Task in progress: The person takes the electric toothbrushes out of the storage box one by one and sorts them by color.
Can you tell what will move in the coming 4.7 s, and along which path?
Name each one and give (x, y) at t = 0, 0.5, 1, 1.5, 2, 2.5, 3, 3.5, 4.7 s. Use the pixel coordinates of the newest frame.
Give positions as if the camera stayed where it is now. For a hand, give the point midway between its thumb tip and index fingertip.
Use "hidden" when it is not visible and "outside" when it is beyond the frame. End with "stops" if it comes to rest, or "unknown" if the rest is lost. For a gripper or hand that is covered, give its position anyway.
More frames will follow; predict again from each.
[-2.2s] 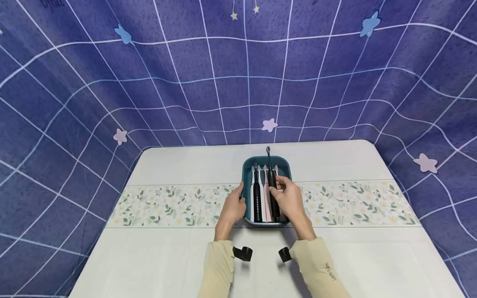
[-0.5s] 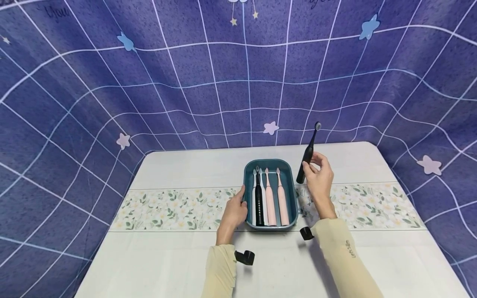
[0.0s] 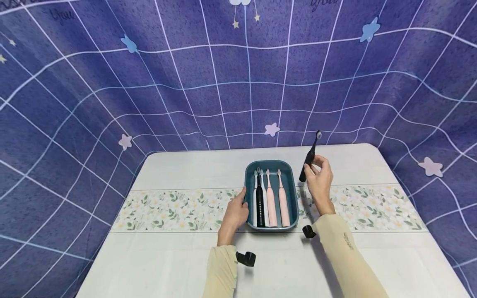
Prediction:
right hand: (305, 161) (305, 160) (304, 161) (304, 162) (304, 162) (303, 161) (310, 161) (312, 160) (284, 168)

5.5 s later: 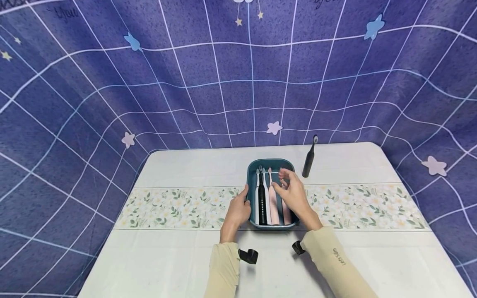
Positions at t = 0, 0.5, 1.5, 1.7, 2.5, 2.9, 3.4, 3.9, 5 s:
black electric toothbrush with white markings: (262, 199) (262, 199) (262, 199) (262, 199) (258, 198) (257, 198) (257, 197) (258, 197) (271, 187)
right hand: (272, 176) (266, 183) (258, 190) (258, 190) (253, 190) (252, 189) (251, 188) (252, 187) (266, 175)

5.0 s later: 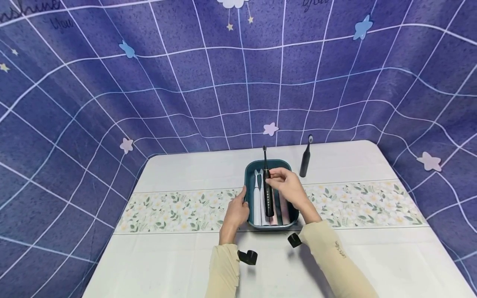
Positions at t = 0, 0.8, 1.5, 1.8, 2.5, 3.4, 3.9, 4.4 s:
black electric toothbrush with white markings: (268, 187) (289, 171) (314, 165) (318, 163) (321, 160) stops
right hand: (262, 176) (287, 165) (312, 162) (316, 160) (319, 156) (317, 155) (319, 157) (329, 157)

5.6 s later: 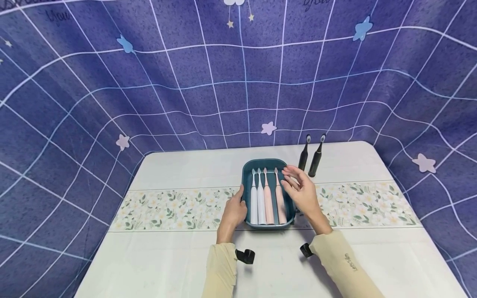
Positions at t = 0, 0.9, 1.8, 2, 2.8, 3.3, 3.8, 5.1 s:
white electric toothbrush: (253, 199) (253, 199) (253, 197) (253, 197) (252, 198) (249, 198) (249, 198) (256, 184)
white electric toothbrush: (261, 199) (261, 199) (261, 199) (261, 184) (264, 201) stops
right hand: (280, 174) (253, 192) (247, 193) (247, 193) (248, 190) (245, 192) (244, 193) (252, 179)

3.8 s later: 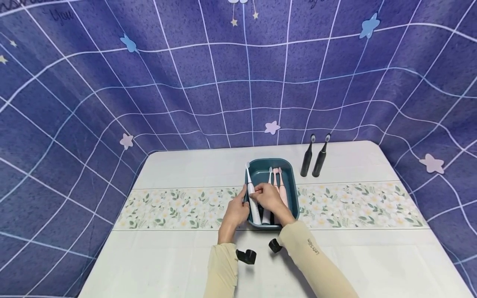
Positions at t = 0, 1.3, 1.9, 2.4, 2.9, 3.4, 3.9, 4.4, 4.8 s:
white electric toothbrush: (252, 198) (259, 183) (271, 176) (283, 170) (297, 165) (311, 166) (310, 171) (310, 174) (309, 176)
right hand: (247, 193) (255, 179) (266, 173) (279, 168) (295, 163) (307, 165) (308, 171) (307, 174) (307, 176)

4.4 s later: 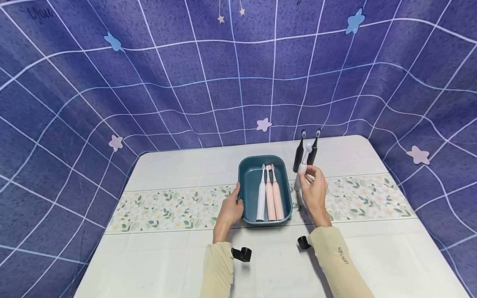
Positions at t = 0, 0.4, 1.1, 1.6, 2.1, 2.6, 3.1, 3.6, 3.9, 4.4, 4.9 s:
white electric toothbrush: (262, 196) (262, 196) (262, 196) (262, 196) (262, 196) (262, 196) (262, 196) (262, 196) (262, 196) (254, 196) (248, 196)
right hand: (299, 170) (299, 172) (298, 174) (298, 173) (305, 174) (297, 182) (276, 185) (264, 189) (257, 193) (254, 193) (249, 194)

